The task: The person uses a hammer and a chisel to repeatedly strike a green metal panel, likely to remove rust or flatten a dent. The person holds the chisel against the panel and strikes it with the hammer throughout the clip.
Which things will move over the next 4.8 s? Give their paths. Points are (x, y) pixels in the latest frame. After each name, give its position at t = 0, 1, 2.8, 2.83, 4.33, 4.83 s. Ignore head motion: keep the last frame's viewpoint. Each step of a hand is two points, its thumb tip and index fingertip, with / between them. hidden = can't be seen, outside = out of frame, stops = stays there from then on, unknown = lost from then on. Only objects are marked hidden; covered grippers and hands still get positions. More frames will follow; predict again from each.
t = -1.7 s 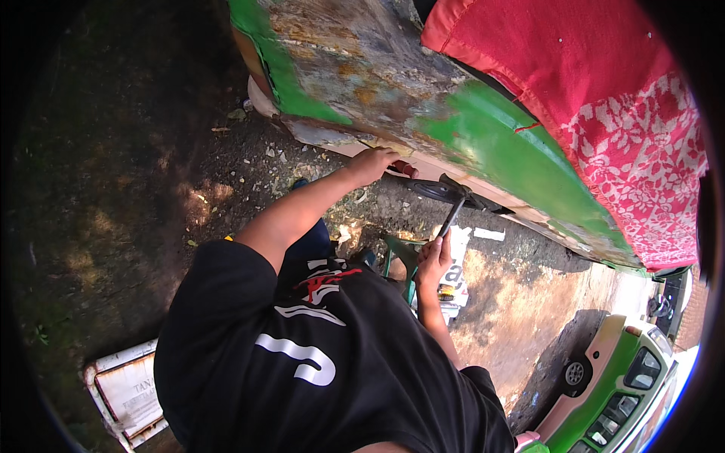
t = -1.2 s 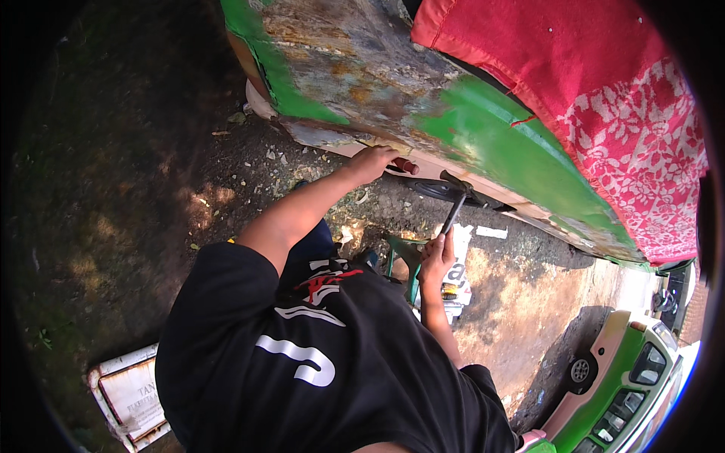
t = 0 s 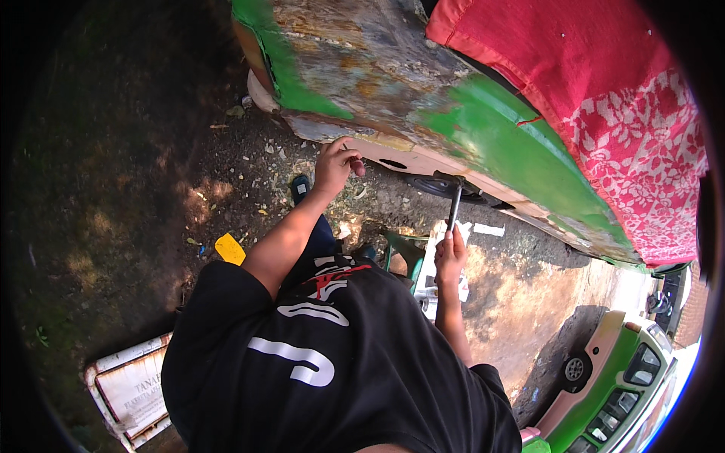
metal hammer: (457, 202) (456, 205) (300, 170) (300, 170) (316, 167) (318, 183)
red-handled chisel: (355, 162) (317, 150) (326, 150) (326, 149) (334, 145) (332, 155)
left hand: (349, 160)/(356, 154) (331, 151)/(327, 149) (341, 153)/(341, 148) (341, 153)/(340, 147) (345, 147)/(345, 142) (340, 156)/(343, 152)
right hand: (447, 232)/(447, 220) (451, 239)/(450, 227) (345, 213)/(323, 186) (345, 213)/(323, 187) (353, 210)/(336, 181) (349, 223)/(338, 195)

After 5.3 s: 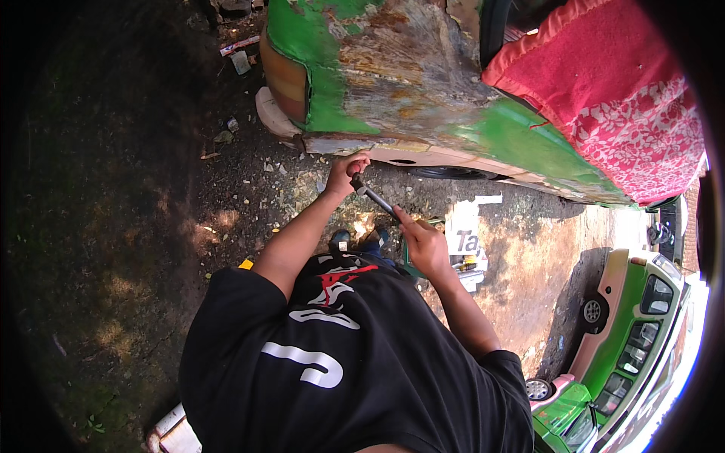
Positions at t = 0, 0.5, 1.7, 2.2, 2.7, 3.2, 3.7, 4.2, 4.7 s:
metal hammer: (375, 198) (360, 188) (384, 201) (404, 203) (403, 204) (405, 210) (387, 193) (403, 192) (447, 197)
red-handled chisel: (357, 165) (356, 162) (363, 169) (368, 173) (369, 174) (371, 172) (370, 160) (368, 148) (377, 169)
left hand: (364, 167)/(368, 160) (365, 159)/(367, 155) (367, 168)/(370, 161) (371, 172)/(377, 165) (372, 172)/(378, 165) (373, 170)/(379, 164) (372, 165)/(377, 157) (375, 150)/(375, 145) (379, 167)/(387, 159)
right hand: (403, 229)/(398, 209) (397, 224)/(383, 201) (409, 234)/(404, 212) (421, 237)/(421, 218) (421, 240)/(422, 222) (420, 240)/(420, 219) (410, 229)/(408, 208) (413, 225)/(417, 203) (445, 234)/(452, 218)

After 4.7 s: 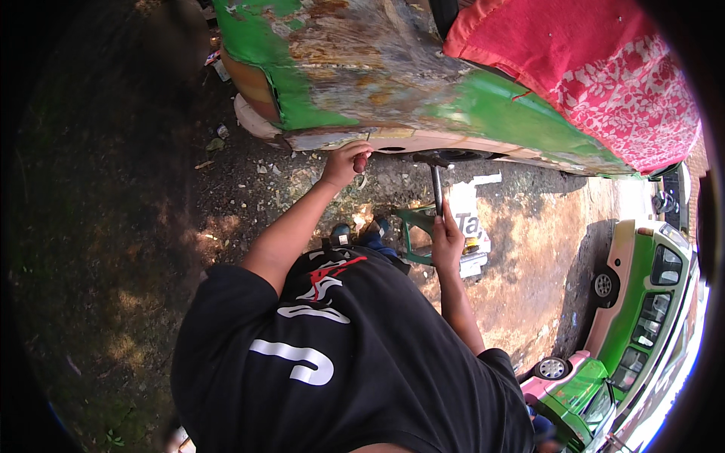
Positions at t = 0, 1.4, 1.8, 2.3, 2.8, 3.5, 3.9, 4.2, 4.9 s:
metal hammer: (436, 181) (429, 189) (412, 205) (418, 196) (446, 189) (455, 204) (463, 197) (466, 190) (460, 192)
red-handled chisel: (361, 160) (371, 167) (374, 163) (386, 149) (411, 161) (412, 170) (408, 161) stops
left hand: (364, 157)/(370, 149) (369, 166)/(377, 160) (370, 161)/(380, 155) (382, 150)/(389, 146) (397, 161)/(407, 156) (404, 169)/(410, 167) (403, 164)/(406, 160) stops
right hand: (437, 220)/(443, 202) (434, 225)/(439, 206) (420, 231)/(423, 211) (422, 224)/(429, 204) (442, 221)/(451, 205) (448, 238)/(455, 224) (457, 230)/(464, 215) (466, 223)/(469, 206) (463, 225)/(467, 209)

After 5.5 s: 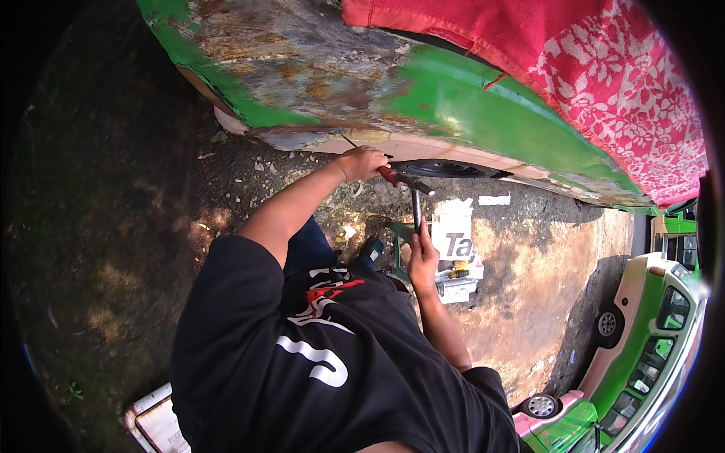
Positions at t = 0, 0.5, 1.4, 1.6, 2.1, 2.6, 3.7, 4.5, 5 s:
metal hammer: (416, 203) (426, 198) (425, 201) (448, 202) (442, 203) (438, 210) (439, 202) (442, 194) (446, 194)
red-handled chisel: (382, 169) (387, 162) (391, 155) (388, 164) (384, 168) (385, 163) stops
left hand: (385, 173)/(385, 167) (385, 167)/(388, 159) (390, 159)/(387, 153) (389, 168)/(390, 162) (387, 170)/(386, 165) (384, 166)/(385, 160) stops
right hand: (416, 238)/(426, 219) (426, 231)/(435, 213) (420, 232)/(427, 219) (443, 226)/(434, 239) (440, 226)/(433, 241) (435, 233)/(424, 245) (433, 228)/(424, 239) (437, 219)/(429, 234) (443, 222)/(435, 237)

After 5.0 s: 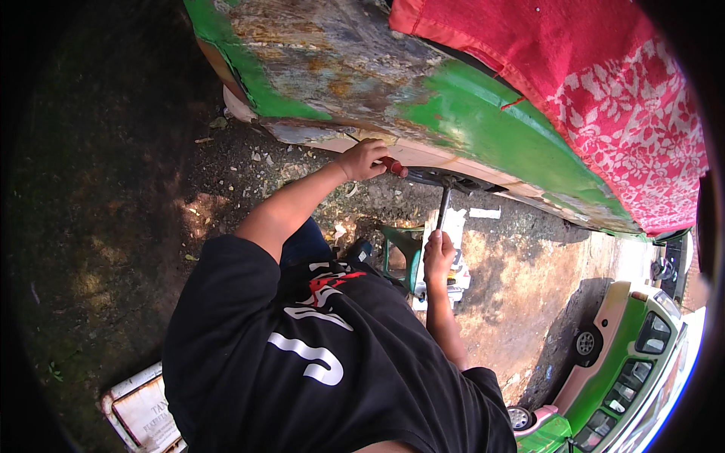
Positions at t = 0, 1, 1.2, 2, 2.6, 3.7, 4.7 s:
metal hammer: (444, 203) (435, 200) (433, 199) (432, 199) (393, 197) (400, 179) (423, 195)
red-handled chisel: (386, 162) (346, 176) (344, 176) (342, 176) (345, 167) (363, 149) (339, 164)
left hand: (382, 166)/(384, 159) (360, 174)/(354, 169) (358, 174)/(350, 167) (358, 171)/(348, 167) (358, 160)/(349, 158) (377, 139)/(365, 148) (354, 152)/(346, 156)
right hand: (439, 230)/(429, 243) (433, 227)/(425, 240) (432, 226)/(424, 238) (430, 226)/(423, 239) (403, 228)/(406, 208) (407, 214)/(413, 196) (423, 226)/(420, 218)

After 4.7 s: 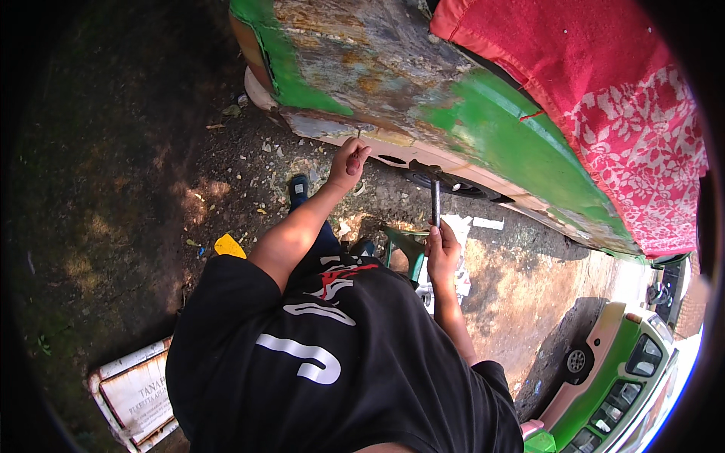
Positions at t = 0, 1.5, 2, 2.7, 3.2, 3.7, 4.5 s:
metal hammer: (435, 197) (356, 167) (404, 170) (430, 174) (413, 183) (403, 169) (431, 167)
red-handled chisel: (355, 160) (347, 137) (335, 139) (341, 151) (365, 148) (366, 139) (355, 147)
left hand: (371, 149)/(362, 152) (360, 127)/(357, 132) (352, 133)/(350, 139) (354, 146)/(352, 145) (367, 149)/(367, 142) (371, 139)/(366, 138) (360, 150)/(358, 147)
right hand: (433, 228)/(430, 220) (379, 195)/(385, 180) (411, 199)/(415, 192) (430, 209)/(428, 207) (412, 215)/(415, 205) (413, 204)/(417, 194) (425, 200)/(424, 193)

